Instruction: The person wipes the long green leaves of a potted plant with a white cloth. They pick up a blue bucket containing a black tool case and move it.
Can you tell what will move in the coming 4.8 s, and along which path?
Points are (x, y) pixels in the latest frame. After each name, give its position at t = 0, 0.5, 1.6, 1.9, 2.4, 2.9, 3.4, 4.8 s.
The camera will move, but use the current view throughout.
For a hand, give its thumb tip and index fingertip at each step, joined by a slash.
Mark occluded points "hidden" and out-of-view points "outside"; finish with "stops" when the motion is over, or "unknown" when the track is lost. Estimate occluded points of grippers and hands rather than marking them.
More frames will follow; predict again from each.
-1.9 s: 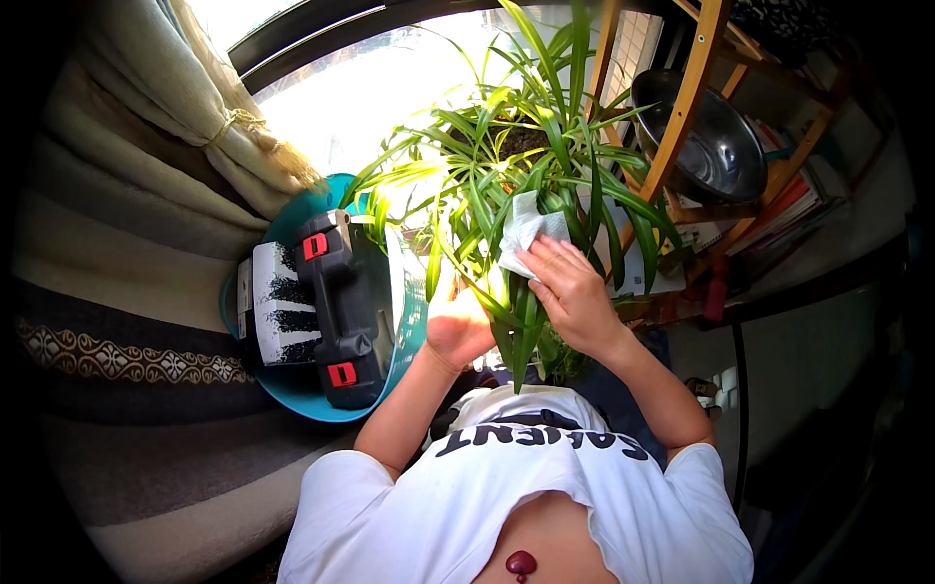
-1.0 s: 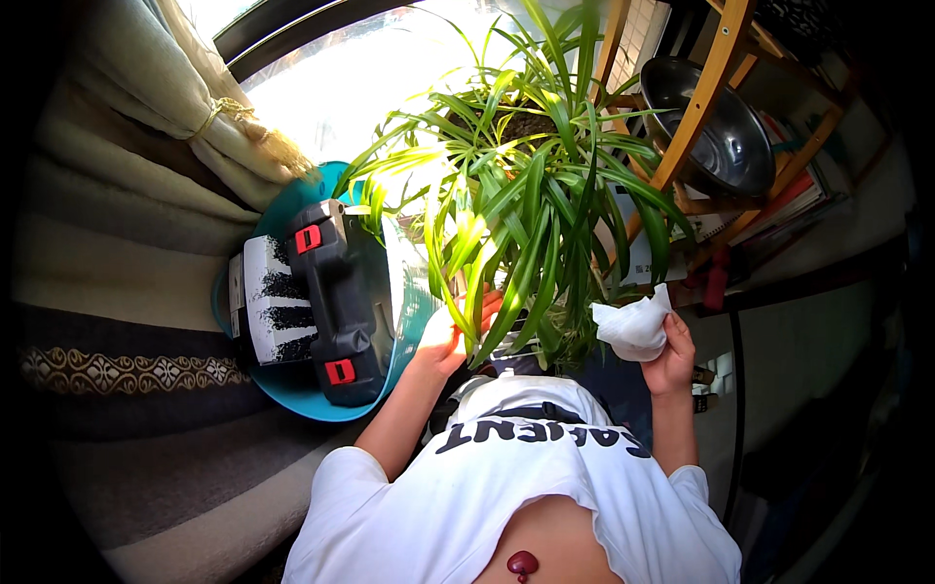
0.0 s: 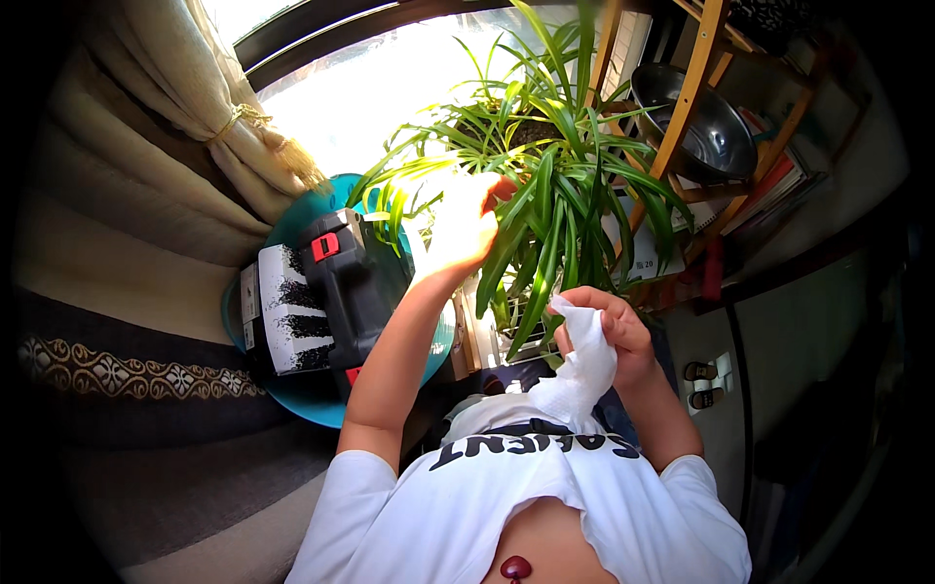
white cloth: (581, 358) (574, 274) (632, 250) (631, 252) (629, 253) (626, 254) (624, 256) (602, 124)
left hand: (483, 215)/(507, 190) (511, 219)/(530, 194) (498, 214)/(520, 195) (502, 208)/(528, 192) (468, 222)/(472, 218) (501, 219)/(523, 215) (520, 235)/(511, 213) (529, 203)/(549, 196)
right hand: (607, 307)/(550, 295) (563, 238)/(535, 211) (608, 217)/(583, 214) (605, 220)/(578, 214) (603, 221)/(576, 215) (604, 222)/(577, 218) (601, 225)/(575, 220) (623, 103)/(607, 92)

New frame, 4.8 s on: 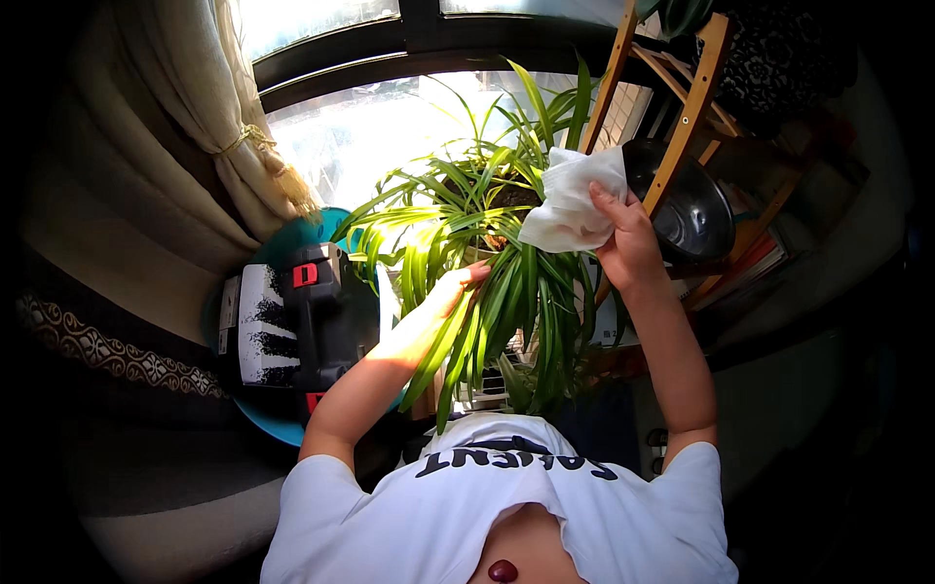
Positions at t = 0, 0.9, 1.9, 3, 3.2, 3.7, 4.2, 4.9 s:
white cloth: (573, 201) (475, 299) (488, 288) (485, 278) (461, 305) (460, 326) (503, 265) (405, 398)
left hand: (495, 269)/(517, 263) (441, 255)/(497, 264) (427, 260)/(480, 245) (414, 277)/(463, 261) (395, 290)/(446, 262) (395, 277)/(450, 254) (384, 279)/(440, 249) (386, 266)/(443, 246)
right hand: (596, 183)/(583, 170) (502, 312)/(484, 293) (513, 305)/(489, 276) (500, 295)/(491, 267) (473, 330)/(461, 306) (469, 361)/(451, 330) (510, 288)/(497, 259) (419, 428)/(391, 411)

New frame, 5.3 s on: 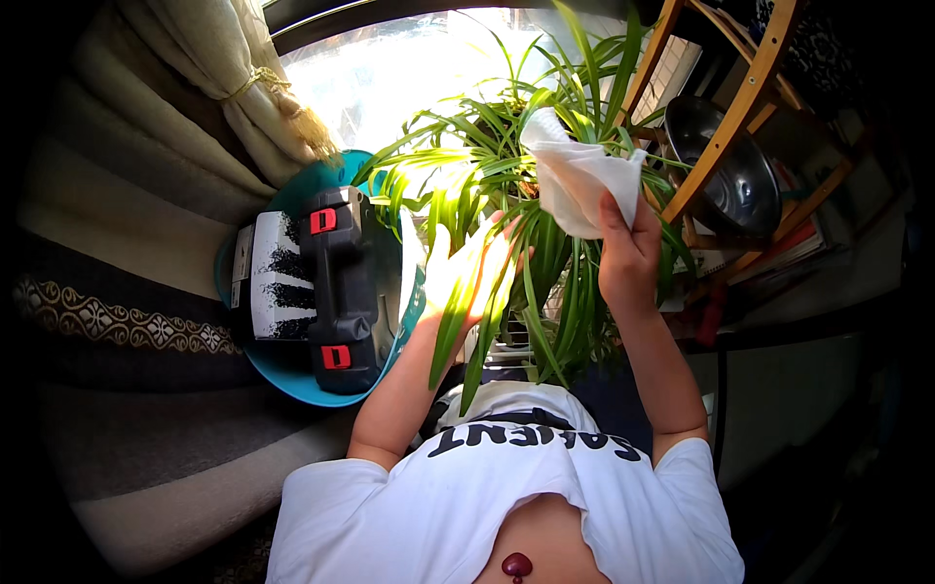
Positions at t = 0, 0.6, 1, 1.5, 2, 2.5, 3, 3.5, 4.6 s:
white cloth: (581, 178) (492, 292) (491, 318) (498, 251) (461, 361) (557, 268) (566, 223) (522, 246) (467, 322)
left hand: (440, 223)/(502, 212) (435, 214)/(502, 206) (437, 217)/(503, 211) (433, 257)/(493, 248) (424, 228)/(477, 212) (501, 257)/(504, 241) (474, 234)/(524, 230) (441, 232)/(504, 221) (433, 219)/(496, 211)
right hand: (597, 198)/(578, 171) (509, 328)/(493, 305) (521, 310)/(494, 314) (515, 279)/(500, 241) (480, 366)/(459, 367) (602, 250)/(572, 237) (565, 247)/(570, 198) (524, 274)/(523, 228) (461, 350)/(453, 311)

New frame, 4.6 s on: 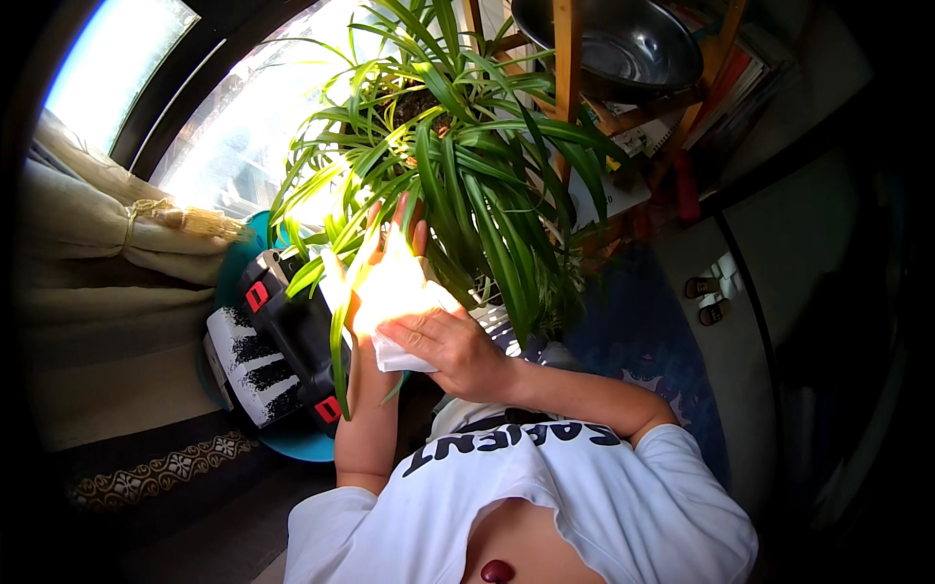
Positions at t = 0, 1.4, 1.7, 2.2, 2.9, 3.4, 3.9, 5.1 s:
white cloth: (409, 330) (554, 380) (552, 373) (532, 338) (538, 364) (428, 315) (423, 323) (452, 395)
left hand: (329, 249)/(387, 206) (408, 352)/(418, 322) (371, 375)/(377, 330) (351, 366)/(370, 313) (402, 338)/(422, 302) (378, 350)/(428, 295) (369, 345)/(422, 294) (361, 346)/(392, 296)
right hand: (420, 357)/(386, 328) (558, 379)/(548, 375) (549, 367)/(536, 354) (522, 332)/(512, 295) (532, 358)/(509, 338) (448, 327)/(409, 308) (454, 341)/(413, 322) (493, 395)/(440, 399)

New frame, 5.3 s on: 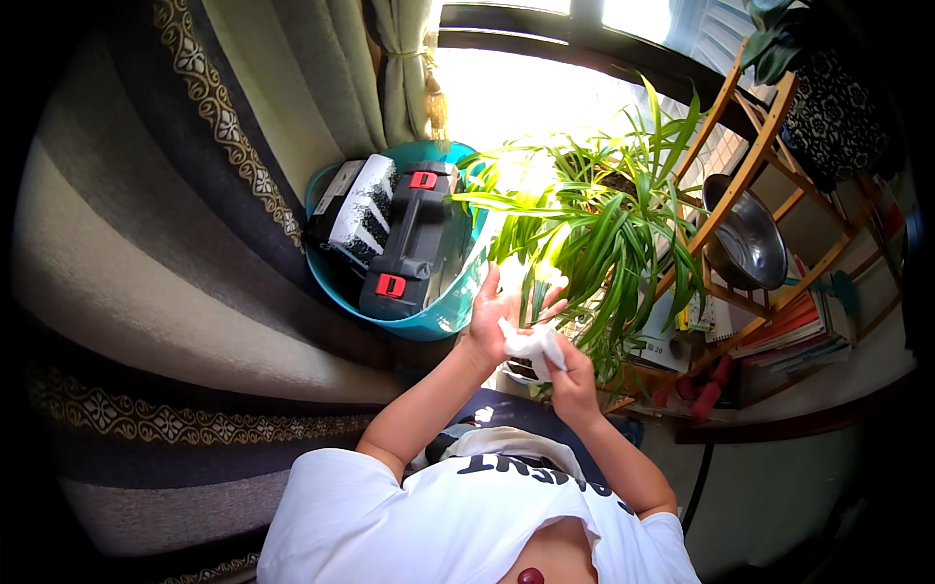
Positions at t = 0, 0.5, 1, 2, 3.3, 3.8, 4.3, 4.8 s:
white cloth: (533, 347) (524, 311) (556, 340) (569, 347) (580, 316) (520, 316) (540, 329) (510, 312)
left hand: (488, 260)/(547, 263) (487, 275)/(538, 268) (489, 277)/(536, 270) (496, 290)/(546, 288) (513, 300)/(524, 280) (481, 286)/(520, 273) (499, 289)/(521, 284) (479, 275)/(526, 283)
right hand: (543, 355)/(530, 334) (542, 338)/(522, 304) (566, 345)/(555, 324) (589, 342)/(574, 321) (590, 315)/(586, 288) (532, 336)/(521, 303) (543, 331)/(537, 306) (514, 325)/(504, 293)

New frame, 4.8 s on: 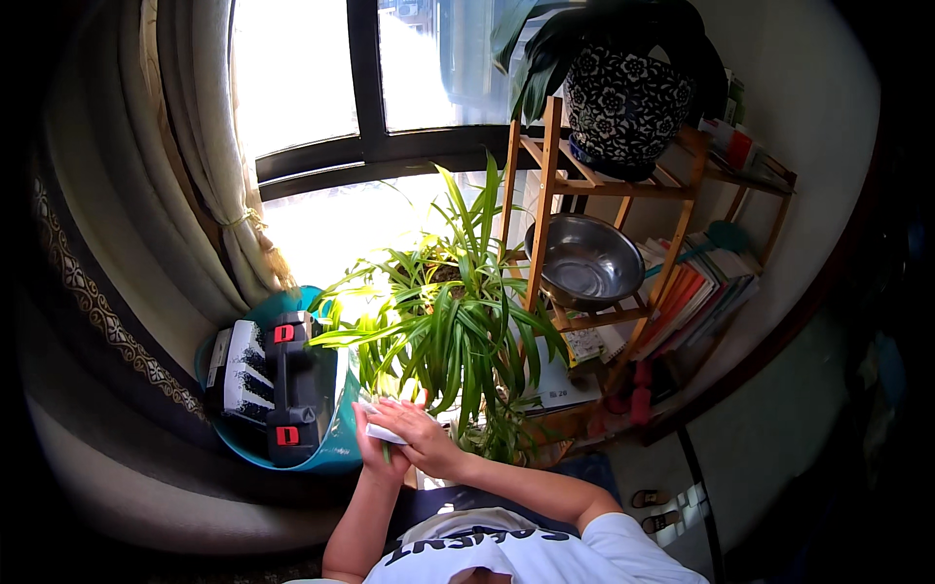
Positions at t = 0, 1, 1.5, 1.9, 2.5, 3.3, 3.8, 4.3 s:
white cloth: (384, 429) (420, 452) (413, 488) (380, 437) (383, 436) (388, 408) (381, 408) (387, 481)
blue bucket with black tool case: (283, 380) (283, 380) (283, 380) (283, 380) (284, 390) (284, 405) (283, 400) (284, 452)
left hand: (352, 405)/(393, 397) (370, 426)/(405, 409) (339, 481)/(345, 468) (253, 449)/(249, 453) (266, 457)/(269, 453) (219, 422)/(202, 408) (200, 372)/(203, 368) (178, 413)/(195, 425)
right hand: (394, 438)/(371, 416) (439, 445)/(412, 433) (399, 471)/(383, 474) (338, 400)/(361, 391) (349, 407)/(361, 410) (367, 377)/(366, 375) (362, 380)/(352, 371) (352, 444)/(356, 448)

